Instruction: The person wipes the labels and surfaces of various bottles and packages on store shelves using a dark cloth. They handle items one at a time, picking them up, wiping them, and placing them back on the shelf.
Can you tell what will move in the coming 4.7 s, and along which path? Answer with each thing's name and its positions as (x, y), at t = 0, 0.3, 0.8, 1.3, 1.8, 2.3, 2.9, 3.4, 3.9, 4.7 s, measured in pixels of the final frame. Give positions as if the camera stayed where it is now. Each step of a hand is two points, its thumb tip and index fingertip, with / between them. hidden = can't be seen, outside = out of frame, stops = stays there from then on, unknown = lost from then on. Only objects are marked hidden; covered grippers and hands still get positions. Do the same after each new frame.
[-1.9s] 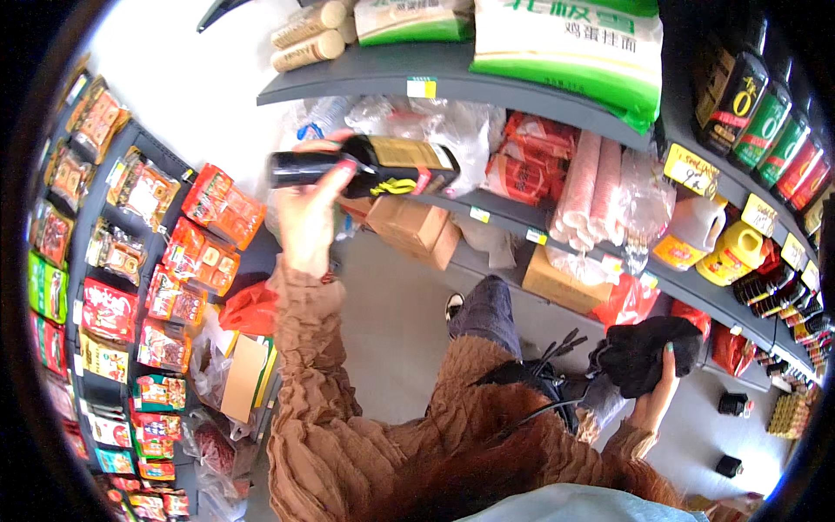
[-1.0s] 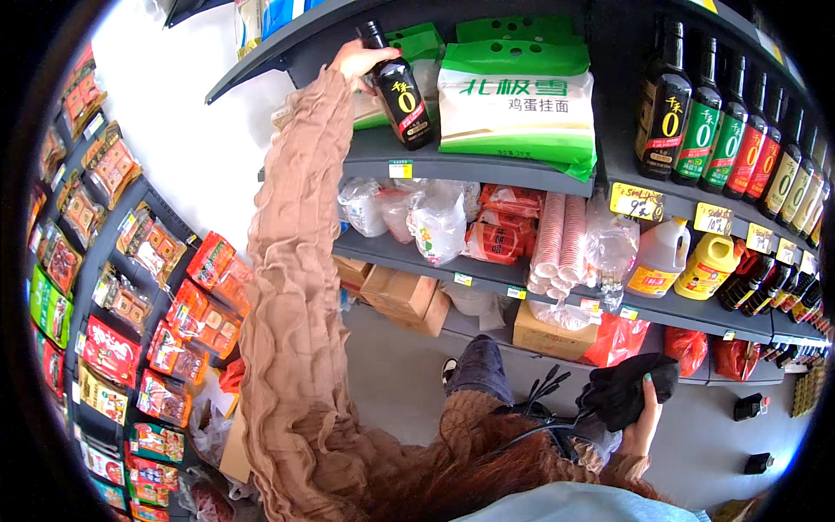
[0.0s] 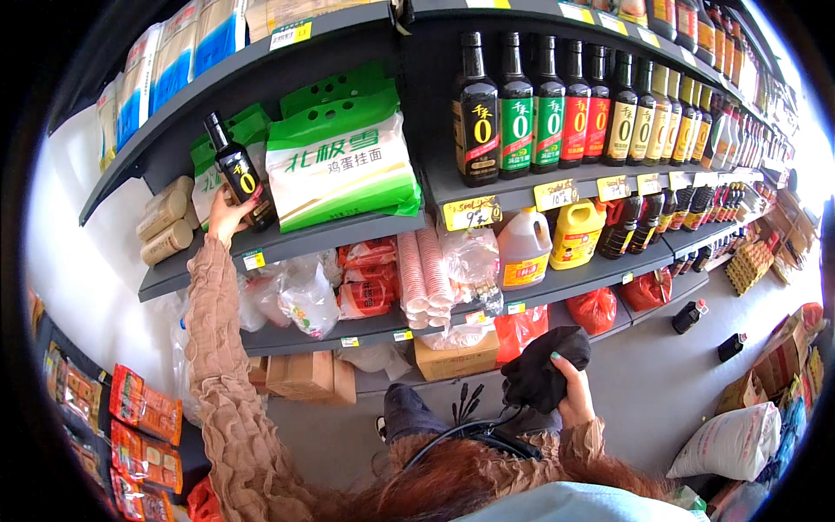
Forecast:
dark soy sauce bottle with black and gold label: (476, 117) (476, 117) (476, 117) (476, 117) (476, 117) (459, 118) (533, 213) (539, 317) (528, 320) (534, 320)
dark cloth: (543, 368) (550, 368) (566, 370) (565, 366) (558, 369) (567, 375) (617, 297) (606, 281) (585, 282) (605, 294)
left hand: (254, 200)/(234, 182) (250, 184)/(216, 168) (240, 181)/(228, 175) (226, 164)/(209, 156) (461, 117)/(422, 69) (478, 135)/(448, 118) (523, 266)/(499, 204) (526, 345)/(523, 295) (512, 352)/(507, 298) (505, 358)/(498, 292)
right hand: (556, 359)/(556, 346) (561, 360)/(561, 347) (576, 366)/(572, 353) (575, 361)/(571, 350) (575, 364)/(573, 349) (587, 371)/(585, 356) (628, 343)/(622, 293) (584, 287)/(611, 260) (610, 271)/(604, 252) (615, 281)/(620, 267)

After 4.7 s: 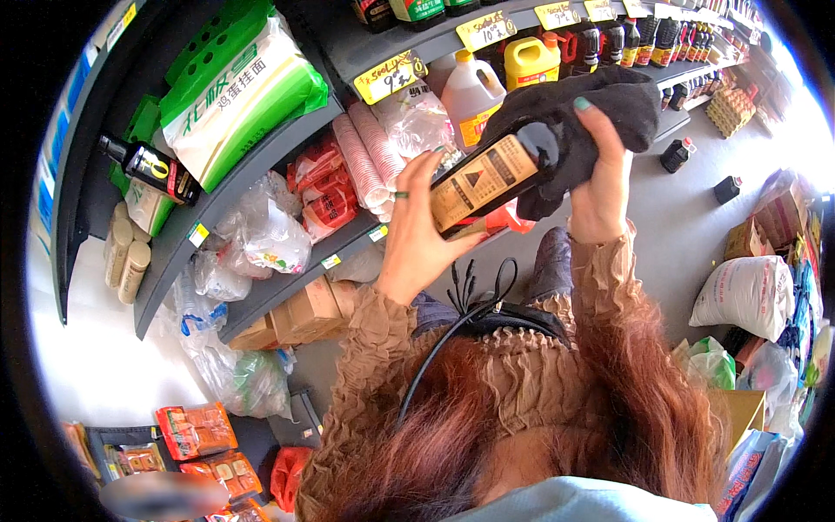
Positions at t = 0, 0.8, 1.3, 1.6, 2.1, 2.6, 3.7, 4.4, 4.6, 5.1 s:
dark soy sauce bottle with black and gold label: (498, 175) (497, 188) (483, 185) (497, 188) (488, 192) (486, 196) (491, 199) (497, 200) (492, 198) (481, 144)
dark cloth: (577, 124) (578, 111) (575, 123) (575, 114) (569, 119) (569, 112) (585, 121) (606, 113) (579, 122) (523, 176)
left hand: (478, 228)/(442, 154) (463, 246)/(450, 191) (459, 246)/(422, 194) (422, 224)/(469, 216) (454, 241)/(437, 187) (413, 223)/(458, 213) (410, 224)/(455, 222) (422, 226)/(460, 219) (420, 219)/(465, 214) (444, 226)/(438, 200)
right hand: (585, 106)/(586, 89) (581, 117)/(577, 94) (582, 116)/(571, 99) (582, 139)/(570, 105) (572, 128)/(567, 106) (561, 121)/(566, 97) (583, 107)/(585, 91) (612, 95)/(603, 77) (595, 116)/(581, 95) (481, 196)/(483, 169)

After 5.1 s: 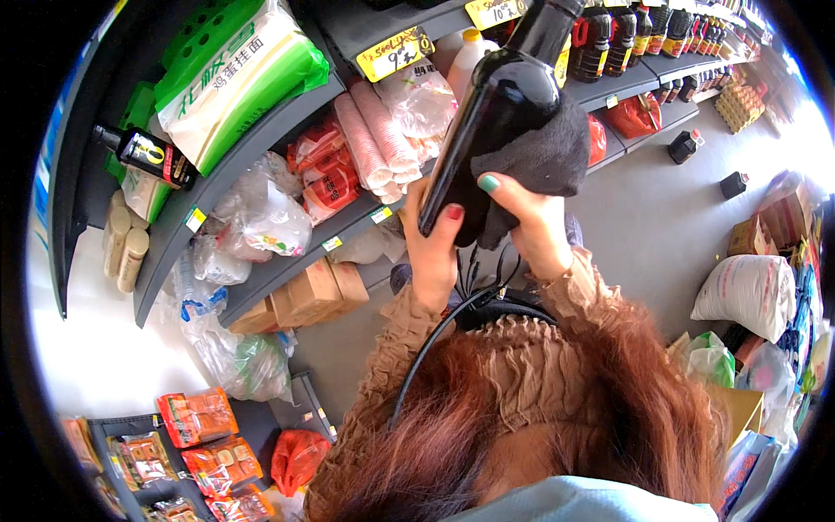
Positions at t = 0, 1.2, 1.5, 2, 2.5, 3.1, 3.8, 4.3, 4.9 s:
dark soy sauce bottle with black and gold label: (493, 124) (421, 121) (434, 160) (420, 202) (131, 293) (130, 219) (139, 194) (140, 140) outside
dark cloth: (538, 159) (526, 178) (555, 173) (542, 169) (531, 176) (553, 194) (548, 195) (545, 197) (591, 214)
left hand: (453, 207)/(447, 181) (433, 154)/(428, 108) (407, 155)/(415, 134) (460, 233)/(385, 170) (132, 289)/(111, 292) (121, 203)/(109, 216) (127, 180)/(109, 199) (125, 129)/(113, 123) outside
right hand: (493, 177)/(496, 150) (512, 204)/(516, 176) (516, 180)/(521, 131) (526, 188)/(533, 166) (531, 184)/(526, 162) (555, 193)/(559, 172) (544, 199)/(554, 169) (546, 206)/(554, 177) (592, 215)/(599, 195)

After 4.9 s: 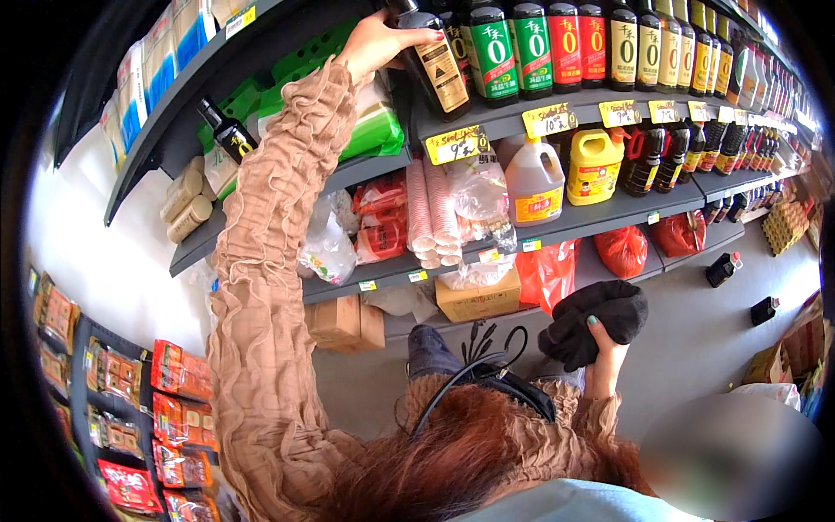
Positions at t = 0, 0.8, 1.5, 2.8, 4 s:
dark soy sauce bottle with black and gold label: (433, 59) (432, 60) (436, 54) (449, 54) (457, 53)
dark cloth: (594, 321) (595, 314) (598, 318) (586, 320) (559, 316)
left hand: (439, 36)/(418, 22) (441, 39)/(419, 23) (437, 39)/(425, 18) (463, 73)/(449, 56) (244, 130)/(239, 123)
right hand: (594, 322)/(607, 305) (587, 315)/(600, 298) (588, 317)/(598, 304) (588, 320)/(604, 300) (563, 314)/(573, 291)

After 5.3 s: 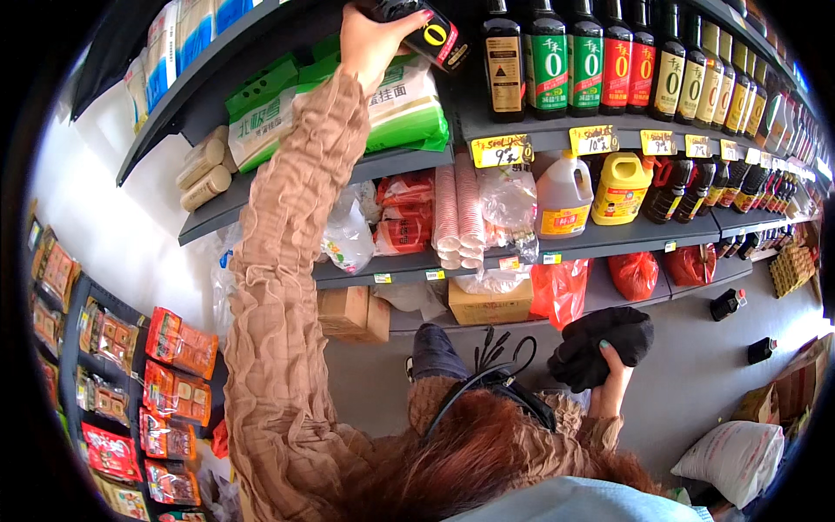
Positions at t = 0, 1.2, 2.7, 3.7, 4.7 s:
dark soy sauce bottle with black and gold label: (424, 31) (479, 39) hidden hidden hidden
dark cloth: (600, 346) (618, 337) (657, 358) (670, 371) (792, 403)
left hand: (431, 15)/outside (484, 33)/(488, 19) (469, 247)/(452, 212) (500, 307)/(504, 295) (752, 246)/(752, 242)
right hand: (604, 346)/(616, 327) (622, 339)/(635, 321) (686, 373)/(683, 358) (693, 390)/(693, 383) unknown

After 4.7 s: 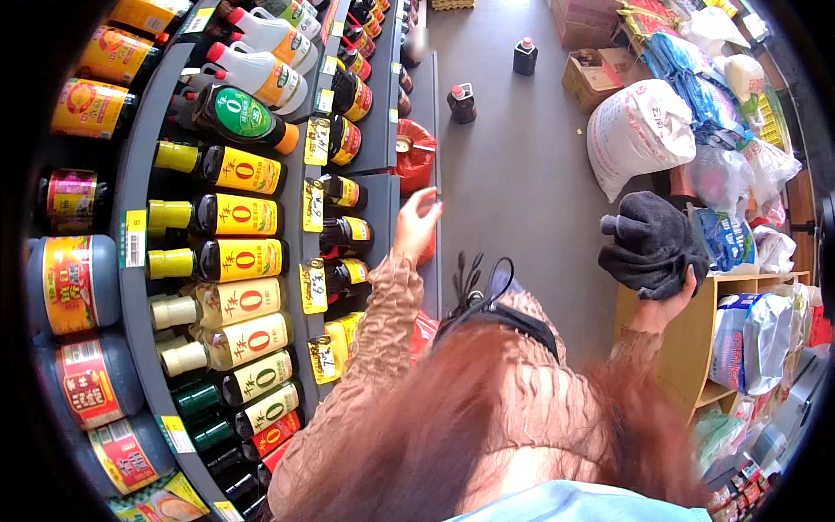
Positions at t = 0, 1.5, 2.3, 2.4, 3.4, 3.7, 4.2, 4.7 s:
dark cloth: (652, 244) outside outside outside outside stops
right hand: (689, 263)/(676, 242) outside outside outside unknown

